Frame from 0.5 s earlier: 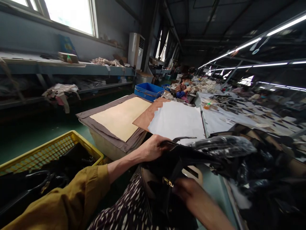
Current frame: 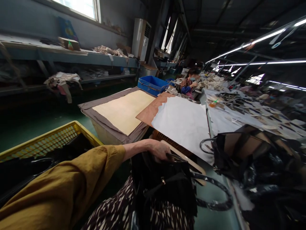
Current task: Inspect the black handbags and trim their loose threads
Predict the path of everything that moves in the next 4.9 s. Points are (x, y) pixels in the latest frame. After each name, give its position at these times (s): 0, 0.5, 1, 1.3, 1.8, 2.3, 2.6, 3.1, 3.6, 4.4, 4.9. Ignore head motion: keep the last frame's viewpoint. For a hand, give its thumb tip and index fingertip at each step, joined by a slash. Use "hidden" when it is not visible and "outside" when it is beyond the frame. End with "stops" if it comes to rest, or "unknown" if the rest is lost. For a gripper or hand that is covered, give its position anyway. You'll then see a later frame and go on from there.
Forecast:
black handbag with plastic-wrapped handles: (165, 182) (169, 198) (173, 197) (161, 198) (154, 208) (158, 210) (162, 210) (176, 216) (183, 225) stops
left hand: (168, 162)/(172, 170) (175, 175)/(177, 181) (158, 205)/(151, 190) (152, 181)/(135, 177) (152, 172)/(161, 174) (157, 181)/(154, 178) (159, 177)/(155, 175) (169, 181)/(163, 178) (177, 188)/(173, 186) stops

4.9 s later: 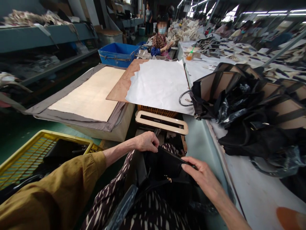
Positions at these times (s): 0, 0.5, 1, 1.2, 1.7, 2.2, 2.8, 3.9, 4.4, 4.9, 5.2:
black handbag with plastic-wrapped handles: (167, 178) (168, 178) (164, 175) (159, 174) (160, 178) (161, 179) (163, 180) (166, 184) (166, 185) (166, 189) (162, 186)
left hand: (156, 150)/(153, 151) (158, 152)/(156, 153) (149, 154)/(158, 136) (136, 148)/(150, 140) (145, 151)/(152, 146) (149, 153)/(152, 152) (147, 148)/(146, 148) (153, 153)/(157, 152) (155, 153)/(159, 152) (157, 154)/(160, 153) (149, 162)/(155, 142)
right hand: (183, 164)/(177, 162) (177, 159)/(181, 168) (172, 156)/(172, 161) (172, 159)/(174, 166) (173, 161)/(175, 167) (173, 160)/(174, 167) (173, 159)/(175, 168) (172, 159)/(170, 156) (169, 154)/(167, 157) (162, 155)/(160, 157) (161, 151)/(162, 159)

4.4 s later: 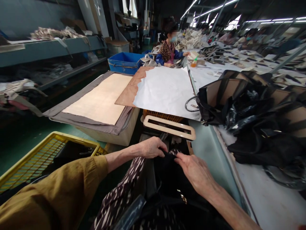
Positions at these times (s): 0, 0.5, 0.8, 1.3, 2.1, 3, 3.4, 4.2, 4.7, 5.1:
black handbag with plastic-wrapped handles: (175, 190) (176, 193) (172, 190) (168, 187) (171, 196) (164, 164) (150, 147) (139, 183) (142, 183) (143, 175)
left hand: (163, 156)/(167, 156) (165, 157)/(169, 157) (158, 165)/(164, 146) (156, 154)/(160, 154) (166, 155)/(162, 159) (131, 169)/(139, 168) (129, 134)/(130, 138) (131, 148)/(126, 152) (127, 163)/(130, 161) (129, 155)/(134, 146)
right hand: (177, 158)/(175, 162) (171, 159)/(169, 160) (170, 154)/(171, 163) (175, 155)/(178, 163) (174, 157)/(173, 158) (165, 133)/(166, 137) (164, 123)/(166, 129) (158, 169)/(158, 171) (161, 159)/(163, 165) (160, 154)/(161, 160)

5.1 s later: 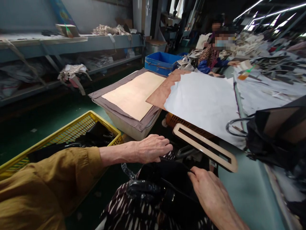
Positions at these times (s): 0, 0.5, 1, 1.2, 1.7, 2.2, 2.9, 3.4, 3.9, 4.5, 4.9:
black handbag with plastic-wrapped handles: (170, 188) (174, 190) (177, 194) (176, 195) (174, 189) (175, 189) (173, 190) (176, 188) (175, 187) (175, 186) (173, 189)
left hand: (159, 160)/(166, 153) (166, 159)/(165, 158) (168, 167)/(166, 169) (168, 173)/(167, 178) (161, 165)/(165, 148) (157, 169)/(164, 161) (160, 156)/(160, 160) (162, 156)/(160, 161) (162, 155)/(159, 161) (163, 155)/(161, 161) (163, 157)/(161, 163)
right hand: (192, 173)/(191, 180) (193, 175)/(191, 180) (196, 175)/(194, 181) (193, 173)/(193, 179) (194, 175)/(194, 182) (194, 188)/(192, 191) (190, 183)/(182, 166) (180, 164)/(189, 176) (180, 162)/(190, 173) (174, 162)/(173, 169) (164, 161)/(175, 171)

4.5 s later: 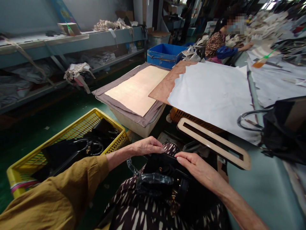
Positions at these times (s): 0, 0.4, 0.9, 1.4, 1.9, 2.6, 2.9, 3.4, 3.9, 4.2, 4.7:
black handbag with plastic-wrapped handles: (178, 183) (177, 186) (176, 187) (179, 186) (179, 186) (182, 186) (183, 188) (183, 192) (183, 193) (183, 193) (182, 191)
left hand: (165, 151)/(164, 157) (166, 153)/(164, 159) (166, 152)/(162, 159) (165, 158)/(163, 161) (169, 158)/(170, 159) (175, 164)/(170, 166) (176, 166)/(171, 168) (179, 170)/(172, 170) (190, 177)/(184, 176) (198, 171)/(186, 174) (197, 176)/(202, 182)
right hand: (177, 158)/(177, 166) (167, 158)/(178, 167) (167, 160)/(179, 168) (186, 158)/(180, 163) (182, 165)/(187, 175) (199, 183)/(188, 169) (197, 167)/(201, 181) (202, 175)/(209, 186) (197, 174)/(209, 186) (212, 180)/(204, 181) (217, 197)/(203, 185)

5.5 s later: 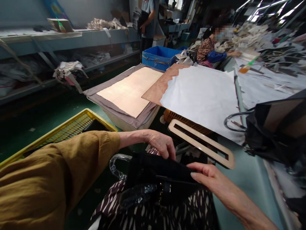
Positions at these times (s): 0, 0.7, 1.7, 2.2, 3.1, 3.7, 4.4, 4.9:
black handbag with plastic-wrapped handles: (161, 179) (162, 178) (151, 174) (143, 173) (144, 177) (145, 175) (146, 174) (147, 178)
left hand: (164, 158)/(174, 165) (176, 164)/(178, 167) (167, 151)/(167, 155) (164, 157)/(165, 160) (165, 156)/(166, 160) (167, 156)/(165, 159) (163, 164)/(166, 159) (162, 160)/(163, 160)
right hand: (189, 174)/(181, 171) (189, 172)/(179, 167) (193, 183)/(180, 188) (172, 161)/(169, 159) (174, 164)/(174, 169) (173, 157)/(175, 161) (172, 156)/(170, 160) (170, 158)/(164, 155)

